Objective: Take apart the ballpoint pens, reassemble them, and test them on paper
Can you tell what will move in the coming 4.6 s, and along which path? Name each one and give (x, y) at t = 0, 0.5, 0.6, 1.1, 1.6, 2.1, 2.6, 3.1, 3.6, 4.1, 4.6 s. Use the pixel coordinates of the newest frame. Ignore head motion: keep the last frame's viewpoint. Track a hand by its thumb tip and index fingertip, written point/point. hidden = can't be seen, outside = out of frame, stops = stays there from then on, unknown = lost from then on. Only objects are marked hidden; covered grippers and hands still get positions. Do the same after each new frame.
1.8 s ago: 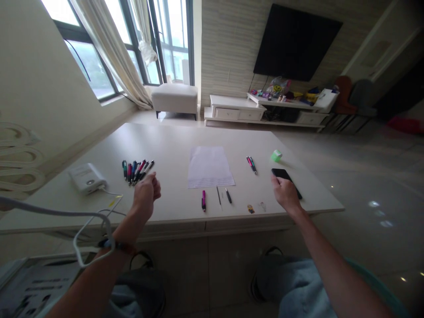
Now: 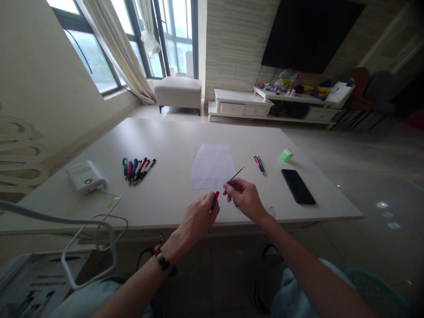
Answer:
magenta pen barrel: (215, 200) (218, 202) (218, 202) (215, 203) (206, 199) (201, 200) (211, 203) stops
thin pen refill: (235, 175) (227, 189) (226, 190) (219, 187) (212, 185) (209, 186) (219, 191) stops
black pen grip with metal tip: (235, 203) (235, 203) (235, 203) (235, 203) (235, 203) (235, 203) (235, 203) (235, 203) (235, 203) (225, 202) (230, 183)
left hand: (216, 202)/(217, 204) (220, 205)/(220, 209) (221, 205)/(220, 210) (220, 204)/(223, 203) (210, 196)/(215, 193) (208, 196)/(211, 199) (215, 200)/(215, 208) stops
right hand: (227, 185)/(225, 189) (226, 190)/(224, 191) (227, 187)/(226, 193) (221, 193)/(222, 195) (228, 199)/(228, 196) (223, 197)/(223, 197) (229, 183)/(231, 179) (222, 190)/(224, 187) (222, 191)/(225, 188) (225, 196)/(230, 199) (235, 178)/(234, 182)

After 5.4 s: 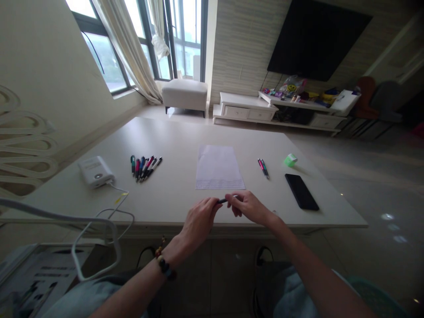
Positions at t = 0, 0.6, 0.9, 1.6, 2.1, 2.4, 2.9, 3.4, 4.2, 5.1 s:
magenta pen barrel: hidden hidden hidden hidden (208, 206) (217, 195) (271, 174) (274, 180) (252, 184) (253, 186)
black pen grip with metal tip: (225, 201) (226, 199) (227, 200) (225, 200) (208, 181) (220, 205) (261, 191) (264, 196) (238, 188) (238, 188)
white sheet of paper: (218, 166) (218, 166) (218, 166) (218, 166) (218, 166) (218, 166) (220, 166) (222, 175) (218, 179) (218, 179)
left hand: (222, 205)/(221, 206) (222, 206)/(220, 207) (223, 207)/(221, 208) (222, 205)/(222, 205) (212, 189)/(215, 195) (213, 186)/(225, 195) (220, 201)/(220, 188) (224, 216)/(225, 205) (217, 225)/(226, 211) (220, 225)/(226, 211)
right hand: (228, 196)/(232, 209) (231, 193)/(238, 209) (232, 195)/(239, 209) (231, 194)/(236, 210) (225, 201)/(222, 201) (221, 203)/(216, 198) (274, 160)/(273, 174) (264, 165)/(262, 174) (237, 185)/(234, 188) (238, 185)/(234, 188)

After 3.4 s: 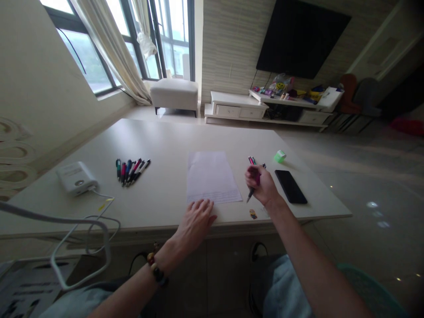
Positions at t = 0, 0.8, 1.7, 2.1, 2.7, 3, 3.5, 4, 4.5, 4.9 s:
magenta pen barrel: (259, 178) (240, 182) (242, 185) (247, 169) (260, 166) (260, 168) (255, 163) stops
black pen grip with metal tip: (250, 194) (226, 188) (227, 188) (246, 187) (262, 177) (260, 176) (259, 171) stops
white pen barrel: (145, 166) (145, 166) (145, 166) (145, 166) (145, 166) (145, 166) (145, 166) (140, 167) (167, 160) (216, 170)
black pen grip with metal tip: (135, 178) (135, 178) (135, 178) (135, 178) (135, 178) (135, 178) (135, 178) (133, 177) (161, 173) (214, 189)
left hand: (214, 217)/(215, 205) (208, 227)/(217, 211) (211, 226)/(217, 211) (214, 212)/(215, 201) (212, 211)/(214, 198) (207, 213)/(210, 200) (193, 200)/(196, 191) (139, 178)/(134, 181) (165, 173)/(162, 182) (212, 192)/(210, 201)
right hand: (252, 163)/(250, 172) (227, 184)/(224, 187) (228, 184)/(225, 188) (242, 175)/(248, 161) (263, 169)/(265, 165) (260, 175)/(264, 172) (263, 173)/(263, 172) (263, 171)/(261, 170) (238, 175)/(235, 176) (212, 185)/(208, 189)

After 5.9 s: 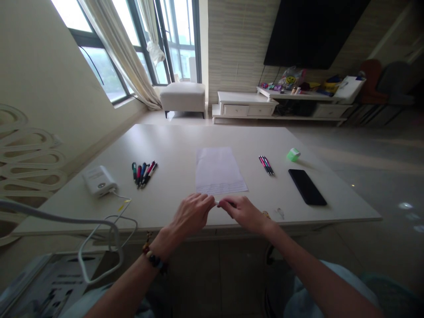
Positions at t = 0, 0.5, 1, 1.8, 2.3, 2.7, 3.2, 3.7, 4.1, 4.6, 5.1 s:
white pen barrel: (215, 204) (215, 198) (215, 199) (215, 199) (216, 198) (210, 192) (212, 196) (223, 205) (217, 205) (215, 204) (210, 202)
black pen grip with metal tip: (223, 205) (225, 198) (224, 199) (236, 186) (241, 178) (248, 182) (236, 194) (236, 196) stops
thin pen refill: hidden hidden hidden (222, 194) (225, 190) (219, 186) (219, 183) (228, 198) (221, 194) (218, 193) (230, 193)
left hand: (214, 204)/(211, 210) (213, 200)/(211, 204) (214, 201)/(212, 205) (216, 199)/(216, 206) (218, 198)/(220, 204) (213, 193)/(215, 195) (214, 193)/(218, 205) (228, 202)/(232, 208) (221, 202)/(222, 211) (219, 201)/(220, 209) (216, 197)/(215, 195)
right hand: (222, 203)/(222, 213) (221, 201)/(222, 202) (223, 195)/(223, 202) (230, 190)/(233, 187) (239, 178)/(236, 178) (243, 181)/(244, 184) (234, 196)/(236, 185) (228, 190)/(228, 194) (233, 180)/(235, 185) (226, 188)/(226, 195) (227, 188)/(227, 189)

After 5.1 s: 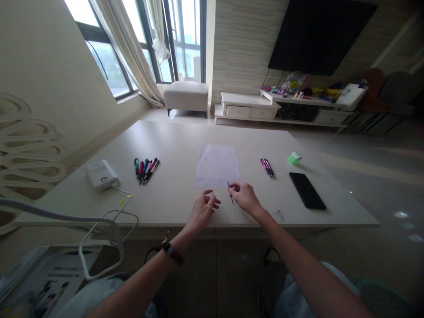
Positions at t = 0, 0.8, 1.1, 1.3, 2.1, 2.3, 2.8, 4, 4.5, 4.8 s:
white pen barrel: (211, 201) (216, 198) (216, 198) (216, 198) (214, 194) (209, 199) (213, 203) (202, 190) (204, 190) (213, 196)
thin pen refill: (231, 193) (227, 197) (227, 197) (227, 197) (224, 194) (223, 191) (231, 180) (206, 178) (209, 179) (220, 186)
left hand: (218, 195)/(216, 193) (193, 186)/(192, 197) (166, 197)/(162, 204) (167, 199)/(164, 206) (215, 197)/(213, 201) (211, 200)/(210, 204) (215, 203)/(214, 208) (206, 187)/(209, 194) (207, 187)/(209, 198) (217, 194)/(216, 205)
right hand: (228, 188)/(228, 188) (263, 191)/(263, 197) (278, 200)/(279, 205) (279, 200)/(280, 205) (223, 198)/(225, 192) (223, 196)/(227, 198) (227, 184)/(225, 187) (234, 187)/(233, 184) (232, 190)/(230, 190) (234, 177)/(231, 175)

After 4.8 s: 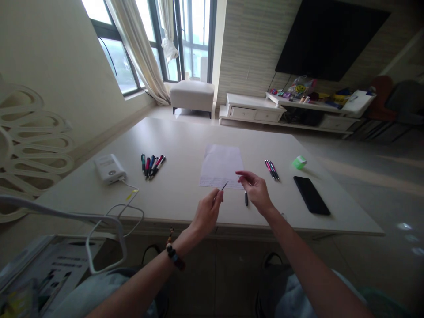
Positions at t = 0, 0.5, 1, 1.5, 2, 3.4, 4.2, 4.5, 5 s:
black pen grip with metal tip: (246, 199) (246, 199) (247, 198) (247, 198) (244, 180) (229, 197) stops
thin pen refill: (225, 185) (230, 190) (229, 191) (228, 191) (229, 193) hidden hidden hidden hidden
left hand: (223, 193)/(221, 203) (227, 197)/(226, 208) (227, 198)/(226, 208) (226, 197)/(224, 206) (226, 199)/(225, 208) (226, 203)/(223, 205) (227, 204)/(224, 206) (227, 204)/(224, 205) (224, 201)/(223, 201)
right hand: (239, 178)/(236, 175) (234, 185)/(234, 184) (228, 195)/(228, 189) (243, 194)/(247, 195) (247, 176)/(246, 171) (235, 191)/(241, 207) stops

